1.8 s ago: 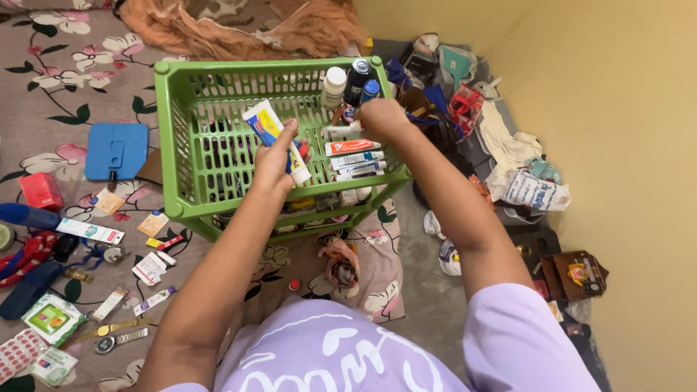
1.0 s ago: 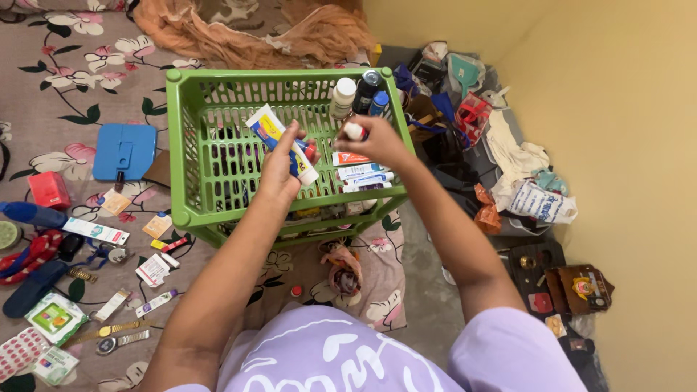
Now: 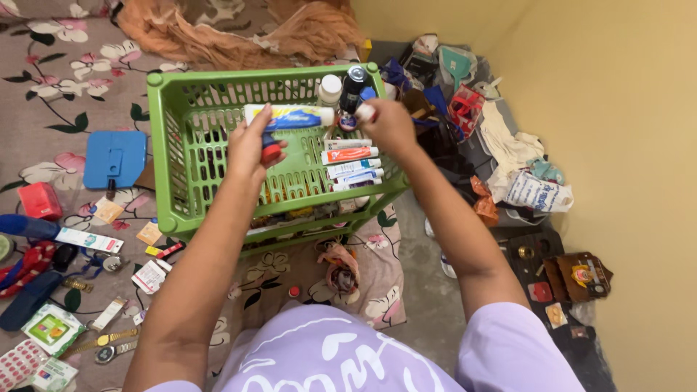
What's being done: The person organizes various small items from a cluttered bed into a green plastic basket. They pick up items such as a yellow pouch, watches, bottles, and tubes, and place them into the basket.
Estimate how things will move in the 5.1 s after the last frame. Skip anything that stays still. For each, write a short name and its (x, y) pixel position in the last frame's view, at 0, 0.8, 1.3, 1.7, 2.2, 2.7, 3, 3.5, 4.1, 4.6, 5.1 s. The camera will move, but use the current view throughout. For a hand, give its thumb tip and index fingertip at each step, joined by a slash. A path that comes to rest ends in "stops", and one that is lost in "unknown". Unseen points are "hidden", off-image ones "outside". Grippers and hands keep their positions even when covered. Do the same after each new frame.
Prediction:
blue, yellow and white tube: hidden (288, 118) (324, 112) (325, 106) (338, 100) (337, 105) (337, 105) (337, 105) (337, 105) (333, 108) (331, 110)
blue bottle with red cap: (269, 149) (287, 149) (294, 147) (294, 136) (295, 124) (295, 112) (318, 120) (360, 118) (345, 117) (344, 129) (346, 125)
small bottle with white cap: (366, 113) (396, 105) (507, 229) (511, 228) (503, 221) (500, 219) (503, 224) (501, 232) (499, 197) (381, 106) (383, 102)
slim orange tube: hidden (371, 107) (478, 217) (483, 217) (474, 211) (471, 211) (474, 214) (472, 222) (467, 186) (362, 114) (371, 115)
left hand: (269, 108)/(272, 119) (298, 117)/(297, 123) (307, 121)/(302, 127) (307, 126)/(284, 124) (315, 124)/(295, 107) (308, 113)/(290, 105) (324, 109)/(306, 106) (364, 133)/(364, 105) (346, 131)/(350, 103) (343, 141)/(343, 106) (316, 129)/(323, 121)
right hand: (358, 121)/(358, 114) (378, 106)/(384, 98) (493, 218)/(493, 215) (499, 220)/(499, 217) (490, 211)/(490, 208) (486, 209)/(486, 206) (490, 214)/(490, 210) (489, 222)/(489, 218) (480, 186)/(485, 178) (367, 106)/(377, 94) (377, 110)/(384, 95)

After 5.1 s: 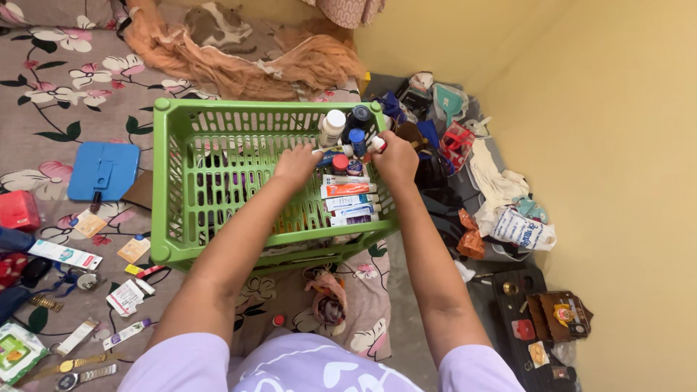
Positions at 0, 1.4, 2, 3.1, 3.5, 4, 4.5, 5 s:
blue, yellow and white tube: (327, 157) (331, 157) hidden (302, 149) stops
small bottle with white cap: (377, 145) (408, 152) (374, 144) (382, 190) (300, 116) (295, 120) (288, 120) (288, 120)
slim orange tube: (365, 157) (345, 149) stops
small white jar with blue lid: hidden (392, 155) (342, 146) (305, 135) hidden hidden hidden (300, 121)
left hand: (308, 164)/(316, 156) (339, 171)/(336, 146) (336, 146)/(338, 133) (299, 138)/(299, 123) (264, 119)/(263, 113) (266, 142)/(266, 130) (261, 144)/(260, 132) (202, 245)/(197, 235)
right hand: (371, 152)/(378, 139) (396, 148)/(391, 137) (354, 154)/(362, 144) (379, 185)/(376, 179) (295, 125)/(302, 111) (296, 125)/(293, 116) (288, 123)/(282, 102) (456, 191)/(464, 192)

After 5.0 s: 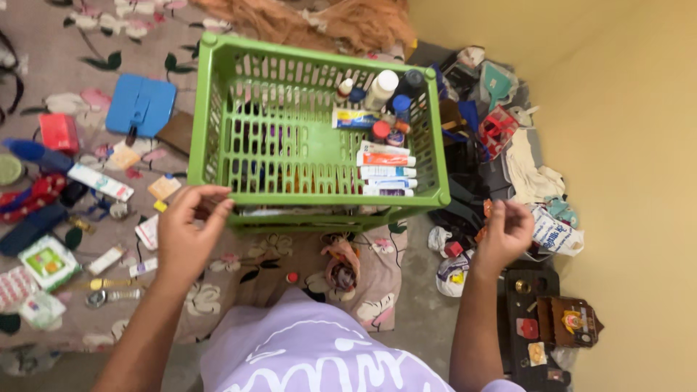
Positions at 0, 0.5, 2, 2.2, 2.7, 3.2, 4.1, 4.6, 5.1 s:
green wet wipes pack: (49, 262) (49, 262) (49, 262) (49, 262) outside (26, 345) (118, 354) (251, 324) (298, 288)
cotton buds packet: (42, 309) (42, 309) (42, 309) outside outside outside (80, 365) (164, 377) outside
left hand: (231, 202)/(228, 191) (109, 274)/(58, 265) outside outside outside outside (78, 360)/(75, 354) (160, 368)/(158, 362) outside
right hand: (497, 198)/(506, 201) (335, 200)/(342, 195) outside outside/(3, 340) outside/(4, 338) (21, 352)/(29, 343) (119, 362)/(133, 345) (247, 331)/(261, 315) (298, 292)/(303, 283)

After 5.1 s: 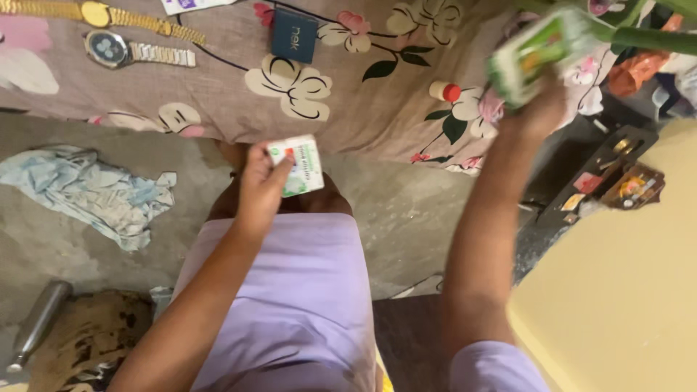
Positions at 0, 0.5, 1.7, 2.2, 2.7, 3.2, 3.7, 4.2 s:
cotton buds packet: (295, 166) (303, 197) outside outside outside outside stops
gold watch with round face: (95, 13) (95, 13) (95, 13) (77, 26) (131, 17) (208, 107) (323, 136) outside
silver watch with dark dial: (107, 47) (107, 47) (107, 47) (109, 54) (144, 55) (217, 145) (324, 184) outside
small dark blue box: (293, 36) (293, 36) (193, 9) (165, 6) stops
left hand: (289, 162)/(284, 150) (297, 187)/(289, 175) outside outside outside outside outside unknown
right hand: (548, 66)/(552, 49) (616, 12)/(607, 8) (158, 21)/outside (33, 46)/outside outside (152, 68)/(135, 85) (259, 180)/(256, 150) unknown

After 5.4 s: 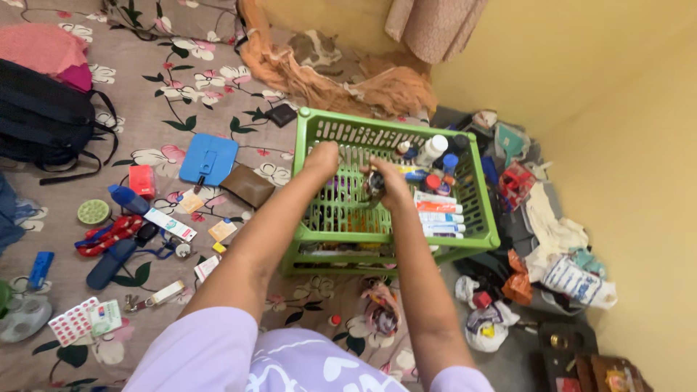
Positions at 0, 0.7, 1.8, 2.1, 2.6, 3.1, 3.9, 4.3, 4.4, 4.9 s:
gold watch with round face: (370, 168) (377, 161) (375, 155) (361, 156) (361, 140) (341, 150) (350, 192) (353, 191) (354, 190) (331, 188)
silver watch with dark dial: (375, 183) (374, 186) (355, 156) (312, 137) (314, 146) (314, 144) (325, 159) (332, 166) (334, 167) (328, 164)
left hand: (334, 158)/(334, 156) (336, 152)/(334, 150) (361, 164)/(352, 143) (328, 148)/(307, 120) (330, 159)/(307, 132) (326, 145)/(320, 132) (353, 172)/(349, 152) (366, 179)/(353, 160) (368, 181)/(356, 161) (359, 156)/(364, 140)
right hand: (374, 160)/(371, 164) (372, 163)/(370, 167) (377, 158)/(368, 149) (366, 157)/(367, 145) (369, 140)/(362, 134) (358, 142)/(353, 138) (373, 153)/(378, 156) (391, 144)/(382, 149) (395, 144)/(385, 148) (368, 160)/(365, 157)

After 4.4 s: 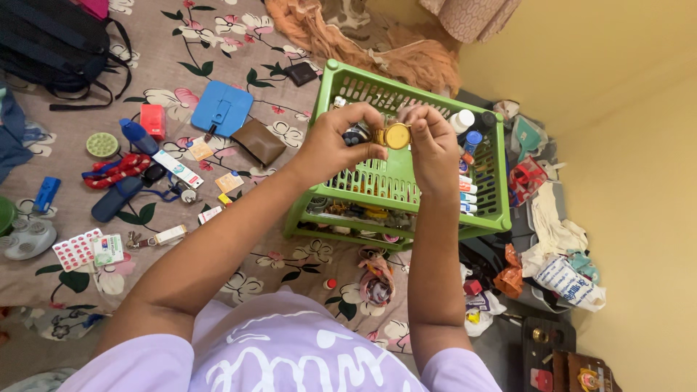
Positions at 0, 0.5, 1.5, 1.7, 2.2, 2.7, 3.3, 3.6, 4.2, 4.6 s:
gold watch with round face: (396, 136) (374, 130) (451, 64) (438, 96) (418, 98) (413, 91) (416, 106) (416, 106) (403, 101) (396, 100)
silver watch with dark dial: (355, 134) (350, 129) (371, 118) (373, 121) (378, 130) (377, 123) (377, 122) (377, 120) (372, 152) (372, 152)
gold watch with square face: (340, 102) (340, 102) hidden hidden hidden hidden hidden hidden (336, 142) (335, 140)
left hand: (387, 155)/(379, 132) (383, 127)/(391, 112) (369, 111)/(369, 100) (388, 114)/(383, 110) (376, 117)/(368, 116) (367, 117)/(356, 104) (359, 108)/(358, 101) (362, 105)/(362, 103) (346, 115)/(345, 114) (346, 112)/(345, 109)
right hand: (422, 121)/(410, 124) (389, 135)/(387, 131) (367, 136)/(365, 127) (373, 134)/(375, 130) (371, 144)/(371, 132) (371, 147)/(371, 133) (370, 146)/(371, 132) (375, 147)/(367, 128) (367, 116)/(367, 110) (360, 128)/(361, 116)

